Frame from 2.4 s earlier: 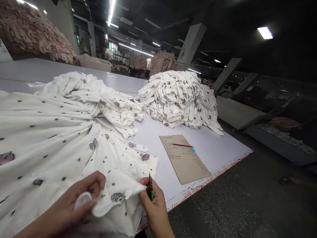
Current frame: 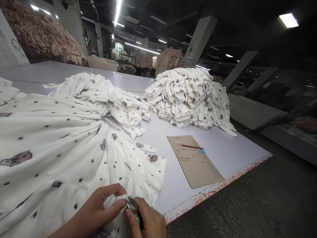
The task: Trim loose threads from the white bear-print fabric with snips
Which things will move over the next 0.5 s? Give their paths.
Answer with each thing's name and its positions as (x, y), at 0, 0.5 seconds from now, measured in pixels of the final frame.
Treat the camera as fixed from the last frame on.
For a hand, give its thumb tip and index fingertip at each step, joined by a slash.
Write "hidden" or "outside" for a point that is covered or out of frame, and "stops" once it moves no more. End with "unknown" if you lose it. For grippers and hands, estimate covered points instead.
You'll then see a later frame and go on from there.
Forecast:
white bear-print fabric piece: (115, 218) (122, 222)
left hand: (129, 197)/(123, 207) (119, 215)/(129, 206)
right hand: (127, 209)/(127, 211) (134, 213)/(134, 228)

